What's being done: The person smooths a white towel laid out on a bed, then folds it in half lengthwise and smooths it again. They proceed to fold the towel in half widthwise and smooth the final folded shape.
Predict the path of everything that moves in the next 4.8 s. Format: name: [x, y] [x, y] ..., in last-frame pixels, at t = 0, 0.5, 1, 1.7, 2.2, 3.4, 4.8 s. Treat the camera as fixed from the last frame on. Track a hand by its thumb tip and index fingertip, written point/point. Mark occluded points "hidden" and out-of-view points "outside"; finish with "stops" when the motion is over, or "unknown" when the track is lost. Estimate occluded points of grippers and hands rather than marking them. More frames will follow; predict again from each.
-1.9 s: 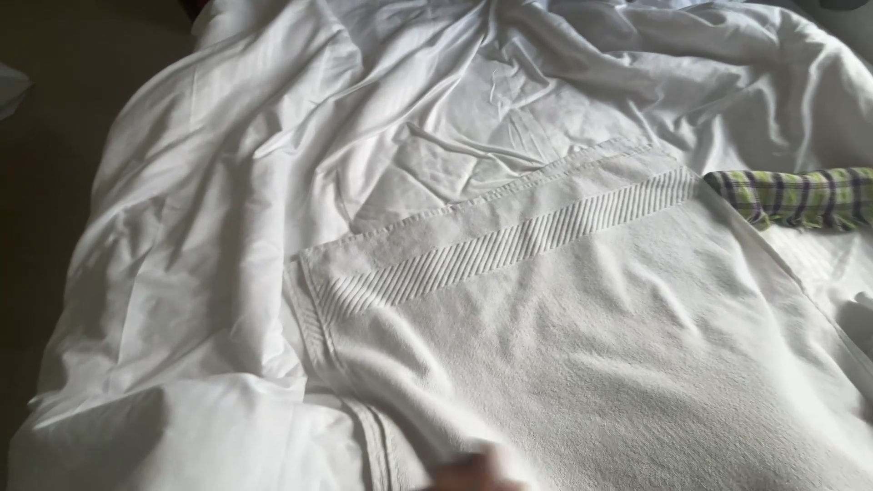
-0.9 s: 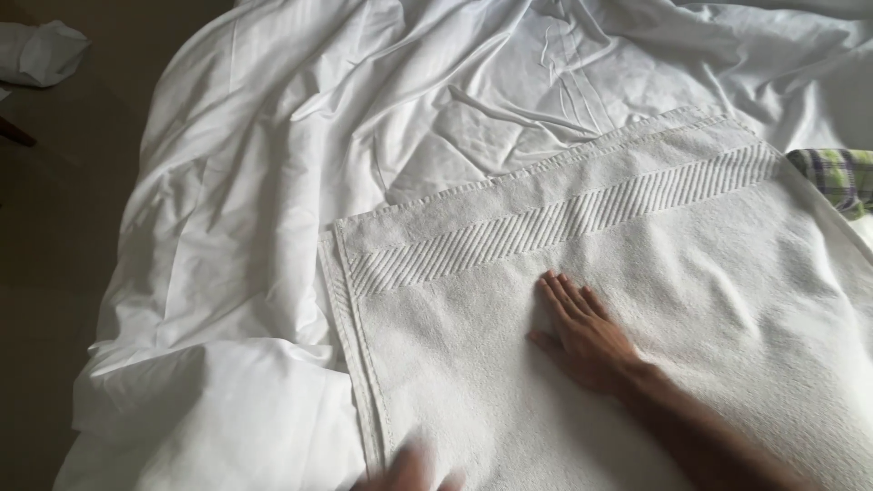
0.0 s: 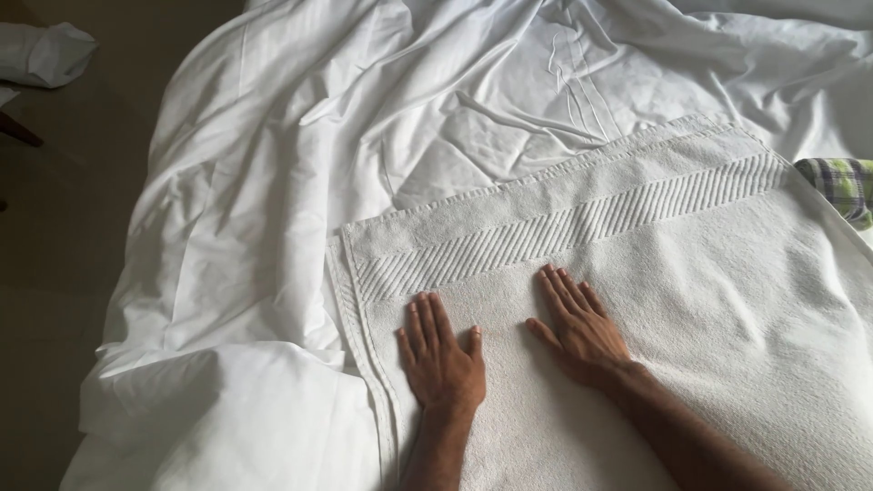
white towel with ribbed band: [628, 338] [628, 338] [628, 338] [628, 338] [628, 338] [628, 338] [607, 326]
left hand: [480, 321]/[431, 286] [431, 323]/[379, 296] [412, 327]/[369, 296] [442, 332]/[432, 283] [497, 322]/[472, 275] [420, 293]/[377, 263] [353, 245]/[342, 246]
right hand: [529, 322]/[544, 271] [541, 311]/[557, 263] [557, 298]/[581, 254] [561, 305]/[570, 259] [498, 310]/[504, 260] [539, 284]/[557, 242] [393, 428]/[418, 412]

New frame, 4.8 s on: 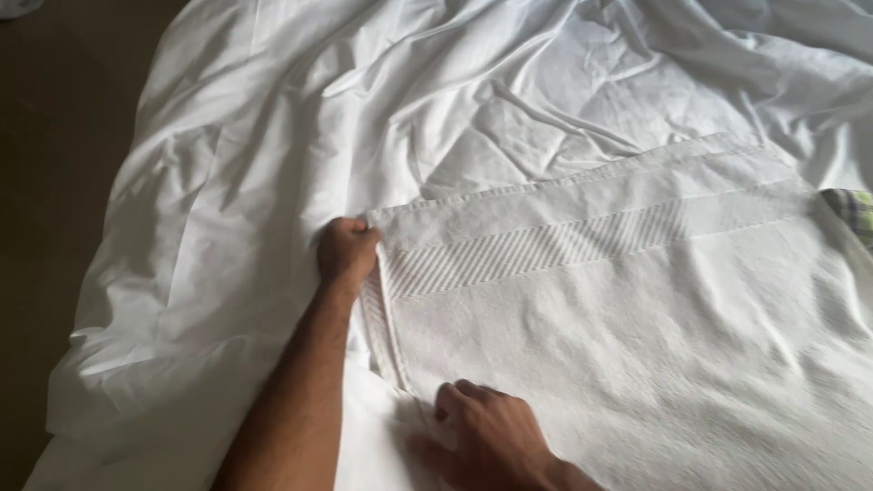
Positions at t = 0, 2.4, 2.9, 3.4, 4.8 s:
white towel with ribbed band: [641, 348] [630, 359] [629, 355] [630, 360] [622, 342]
left hand: [375, 232]/[362, 230] [356, 252]/[345, 246] [357, 251]/[347, 244] [357, 247]/[339, 240] [418, 290]/[365, 263]

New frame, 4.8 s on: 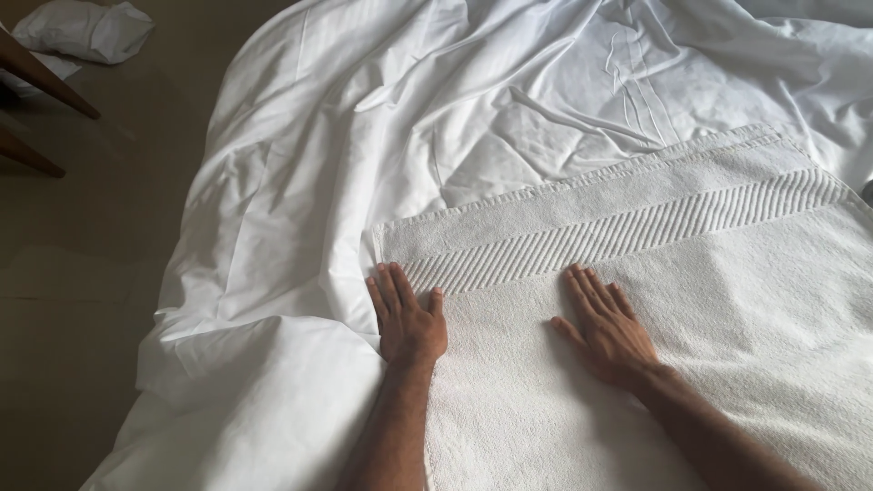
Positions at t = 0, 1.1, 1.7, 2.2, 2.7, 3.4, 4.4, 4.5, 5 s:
left hand: [440, 291]/[391, 266] [478, 271]/[454, 231] [436, 252]/[401, 218] [422, 239]/[385, 211] [480, 257]/[463, 219] [432, 233]/[398, 202] [425, 275]/[382, 248] [427, 280]/[383, 253] [437, 301]/[390, 273]
right hand: [555, 321]/[569, 270] [496, 278]/[505, 230] [509, 259]/[524, 215] [535, 242]/[558, 204] [479, 253]/[475, 214] [504, 225]/[522, 187] [528, 286]/[548, 245] [531, 291]/[549, 249] [540, 313]/[557, 268]

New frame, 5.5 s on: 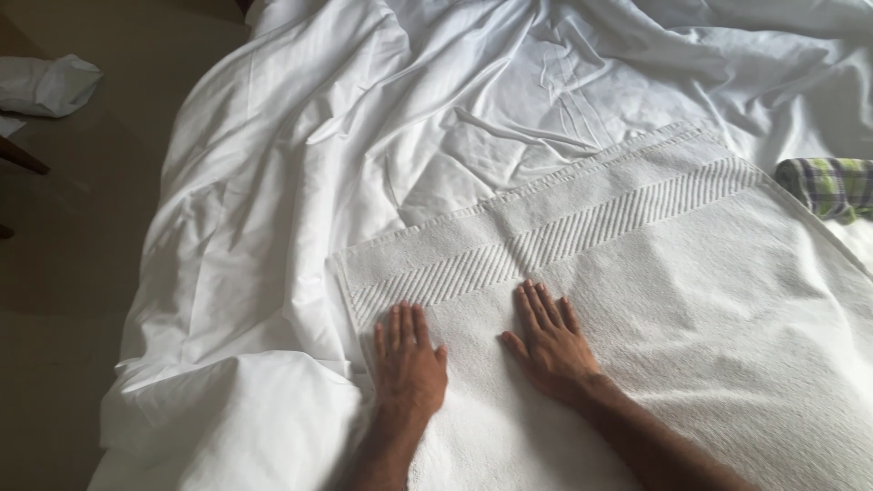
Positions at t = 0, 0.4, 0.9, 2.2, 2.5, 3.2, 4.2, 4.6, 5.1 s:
white towel with ribbed band: [621, 344] [621, 344] [621, 344] [618, 345] [576, 335] [532, 356] [533, 350] [540, 349] [554, 316]
left hand: [445, 343]/[414, 302] [491, 354]/[468, 306] [446, 329]/[405, 294] [368, 276]/[357, 278] [307, 240]/[300, 244] [251, 293]/[215, 259] [434, 310]/[408, 274] [450, 311]/[422, 269] [378, 244]/[374, 225]
right hand: [505, 335]/[521, 288] [500, 355]/[507, 303] [524, 336]/[540, 290] unknown

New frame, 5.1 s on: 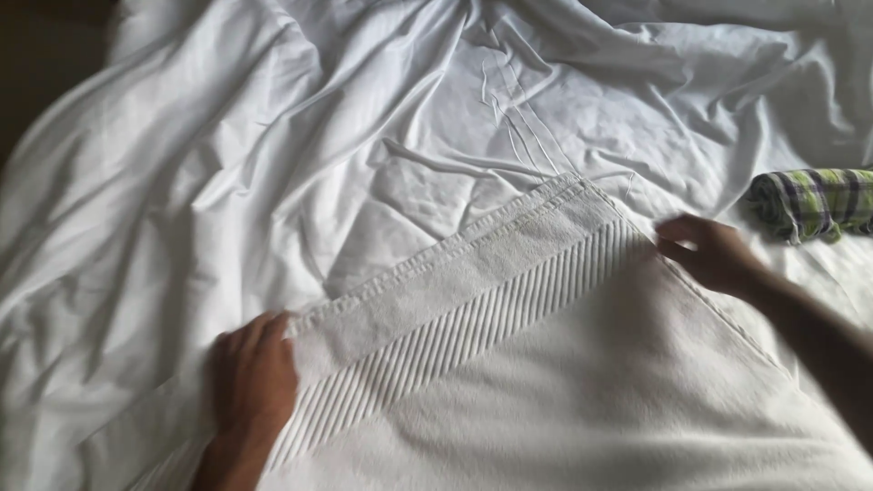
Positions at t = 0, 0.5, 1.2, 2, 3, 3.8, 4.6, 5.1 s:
white towel with ribbed band: [518, 398] [528, 371] [521, 367] [484, 413] stops
left hand: [291, 342]/[283, 316] [272, 349]/[260, 340] [237, 357]/[225, 360] [439, 362]/[409, 313] [475, 387]/[448, 340] [425, 409]/[363, 384] [421, 413]/[364, 384] [373, 395]/[316, 370]
right hand: [659, 245]/[655, 232] [592, 193]/[594, 187] [591, 170]/[593, 166] [454, 354]/[442, 287] [477, 392]/[467, 333] [516, 371]/[536, 317] [516, 404]/[535, 343] [543, 368]/[577, 319]

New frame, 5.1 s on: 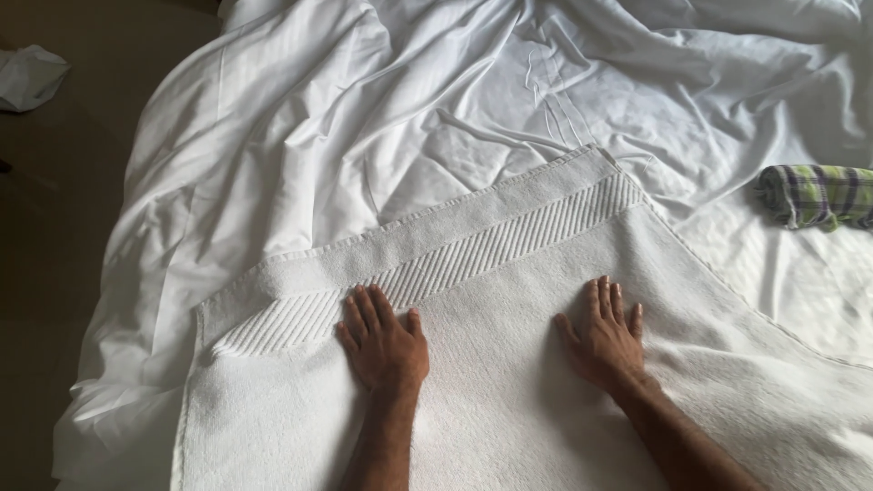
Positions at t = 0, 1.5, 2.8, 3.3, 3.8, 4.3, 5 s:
left hand: [413, 308]/[368, 282] [446, 266]/[427, 228] [416, 298]/[373, 270] [417, 307]/[374, 282] [482, 325]/[450, 285] [538, 327]/[510, 286] [552, 303]/[528, 261]
right hand: [560, 317]/[597, 280] [441, 260]/[438, 219] [499, 293]/[517, 252] [515, 321]/[527, 273] [562, 312]/[583, 269] [544, 325]/[551, 275] [616, 285]/[639, 247]

